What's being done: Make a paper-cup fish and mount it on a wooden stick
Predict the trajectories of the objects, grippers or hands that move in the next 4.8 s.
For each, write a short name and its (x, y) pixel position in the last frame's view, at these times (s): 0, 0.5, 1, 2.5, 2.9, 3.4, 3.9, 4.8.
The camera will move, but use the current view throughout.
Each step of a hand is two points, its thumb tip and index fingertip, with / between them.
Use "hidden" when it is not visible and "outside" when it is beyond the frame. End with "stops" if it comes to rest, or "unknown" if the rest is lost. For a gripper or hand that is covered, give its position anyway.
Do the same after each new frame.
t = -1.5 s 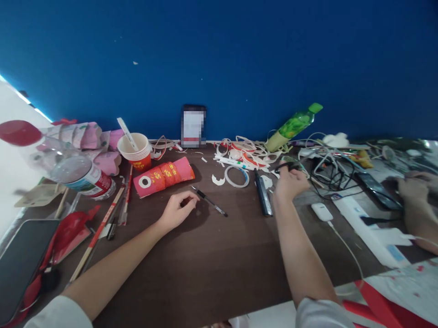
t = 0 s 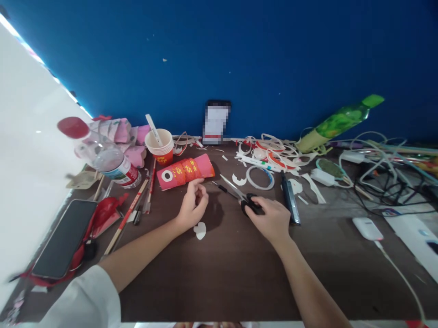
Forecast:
black-handled scissors: (242, 198) (243, 198) (248, 206) (230, 205) stops
small white paper fin cutout: (200, 231) (201, 232) (217, 229) (222, 188) stops
left hand: (207, 194)/(204, 181) (212, 222)/(211, 208) (216, 228)/(219, 229) (227, 187)/(221, 190) (226, 187)/(220, 191) stops
right hand: (246, 201)/(249, 200) (240, 203)/(246, 202) (239, 205)/(245, 207) (229, 211)/(228, 222) (229, 214)/(227, 221) (230, 213)/(227, 219) (229, 213)/(228, 223) (226, 211)/(230, 222)

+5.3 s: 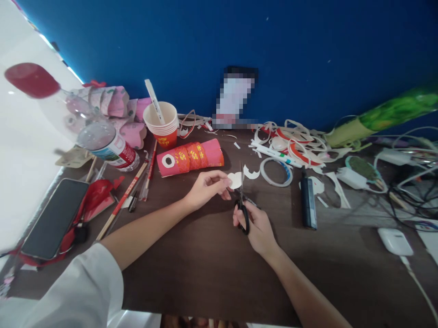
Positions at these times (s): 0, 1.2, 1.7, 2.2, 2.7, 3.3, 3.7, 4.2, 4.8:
black-handled scissors: (242, 196) (244, 203) (243, 204) (243, 203) (242, 202) (242, 202) (241, 204) (248, 204) (247, 202)
small white paper fin cutout: (235, 180) (239, 186) (239, 186) (241, 184) (241, 183) (240, 183) (230, 171) (236, 186) (237, 187)
left hand: (236, 180)/(230, 186) (241, 188)/(227, 196) (240, 187)/(226, 195) (239, 184)/(228, 194) (238, 183)/(228, 192) (237, 182)/(227, 192) (227, 173)/(220, 183) (236, 185)/(224, 193) (236, 187)/(224, 194)
right hand: (235, 206)/(238, 219) (250, 217)/(243, 224) (248, 217)/(247, 228) (246, 216)/(248, 227) (243, 214)/(248, 226) (241, 213)/(248, 227) (244, 222)/(247, 227) (252, 221)/(253, 230) (254, 220)/(251, 226)

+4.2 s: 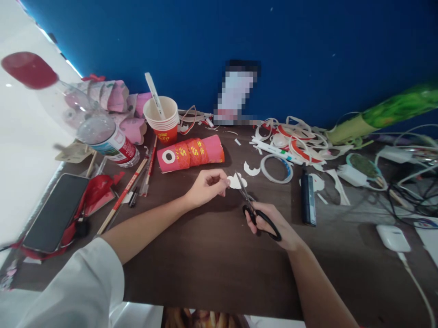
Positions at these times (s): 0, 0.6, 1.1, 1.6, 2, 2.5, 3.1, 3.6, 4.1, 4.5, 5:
black-handled scissors: (248, 200) (247, 198) (247, 197) (248, 198) (247, 198) (248, 197) (286, 195) (278, 189) (282, 186) (246, 196) (243, 196)
small white paper fin cutout: (237, 181) (237, 183) (237, 183) (237, 183) (237, 183) (238, 182) (248, 191) (241, 193) (234, 176) stops
left hand: (236, 180)/(224, 188) (237, 183)/(225, 189) (237, 181)/(225, 189) (238, 180)/(225, 190) (238, 180)/(225, 190) (237, 180)/(225, 188) (244, 195)/(237, 203) (239, 188)/(236, 192) (237, 178)/(227, 177) (234, 173)/(226, 172) (236, 175)/(229, 174)
right hand: (252, 216)/(253, 225) (254, 215)/(250, 221) (253, 214)/(254, 223) (255, 215)/(257, 223) (253, 215)/(258, 223) (253, 215)/(258, 222) (250, 196)/(257, 193) (245, 194)/(253, 194) (256, 189)/(265, 191) (241, 206)/(249, 216) (243, 209)/(247, 220)

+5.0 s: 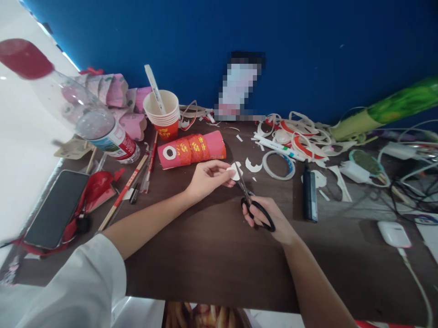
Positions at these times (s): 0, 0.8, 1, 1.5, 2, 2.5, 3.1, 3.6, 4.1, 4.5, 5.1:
black-handled scissors: (246, 192) (245, 192) (245, 191) (245, 190) (244, 190) (280, 185) (288, 177) (280, 176) stops
small white paper fin cutout: (235, 171) (236, 172) (235, 171) (235, 170) (235, 170) (234, 168) (242, 178) (246, 190) (256, 192) (233, 149) (242, 189)
red and pink paper-cup fish: (192, 149) (192, 149) (192, 149) (192, 149) (192, 149) (192, 149) (192, 149) (192, 149) (192, 149) (192, 148) (201, 160)
left hand: (238, 171)/(231, 170) (239, 172)/(236, 167) (238, 172)/(237, 165) (238, 171)/(236, 165) (237, 170)/(230, 161) (236, 168)/(230, 166) (239, 180)/(240, 168) (244, 190)/(244, 184) (147, 154)/(162, 149) (170, 151)/(161, 159) (175, 171)/(170, 172)
right hand: (246, 205)/(249, 217) (247, 202)/(248, 215) (247, 202)/(247, 214) (244, 201)/(247, 212) (242, 200)/(246, 212) (253, 191)/(259, 194) (281, 185)/(297, 182) (248, 192)/(248, 192) (259, 190)/(260, 189) (235, 149)/(239, 151) (244, 184)/(246, 186)

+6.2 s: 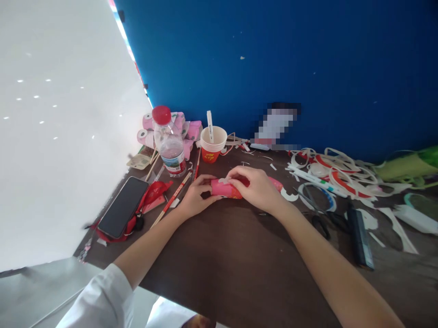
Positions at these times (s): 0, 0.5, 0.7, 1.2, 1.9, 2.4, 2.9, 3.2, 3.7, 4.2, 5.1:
left hand: (221, 196)/(220, 192) (222, 196)/(220, 192) (221, 197)/(220, 193) (221, 197)/(219, 193) (222, 198)/(219, 196) (222, 187)/(220, 191) (222, 188)/(220, 193) (222, 188)/(221, 192) (220, 189)/(219, 191) (225, 191)/(223, 189) (223, 188)/(219, 191)
right hand: (231, 178)/(228, 181) (233, 178)/(229, 182) (233, 179)/(229, 182) (232, 178)/(228, 182) (238, 184)/(233, 186) (233, 181)/(233, 181) (232, 183)/(231, 184) (231, 183)/(228, 185) (232, 195)/(223, 198) (229, 181)/(227, 184) (233, 182)/(228, 181)

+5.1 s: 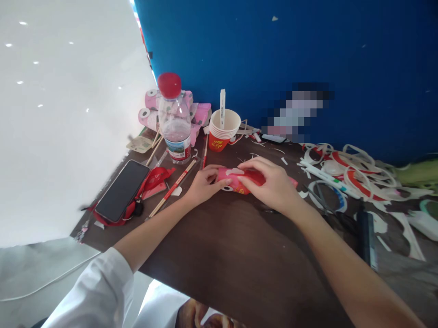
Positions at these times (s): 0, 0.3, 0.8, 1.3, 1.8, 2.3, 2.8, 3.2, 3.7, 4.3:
small white paper fin cutout: (235, 171) (234, 169) (232, 165) (234, 162) (237, 165) (237, 165) (237, 165) (231, 171) (232, 173) (238, 174)
red and pink paper-cup fish: (253, 181) (252, 180) (251, 180) (249, 183) (247, 183) (247, 185) (247, 188) (246, 191) (246, 192) (253, 194)
left hand: (232, 179)/(225, 182) (226, 171)/(218, 182) (221, 167)/(216, 178) (225, 174)/(217, 162) (222, 177)/(218, 162) (220, 167)/(218, 165) (224, 171)/(220, 171) (222, 173)/(219, 173) (221, 175)/(218, 172) (227, 193)/(224, 175)
right hand: (243, 174)/(238, 172) (256, 171)/(251, 164) (272, 187)/(286, 167) (281, 185)/(282, 177) (280, 197)/(287, 185) (278, 200)/(285, 189) (248, 177)/(243, 174) (238, 171)/(234, 174) (243, 172)/(238, 173) (334, 226)/(322, 213)

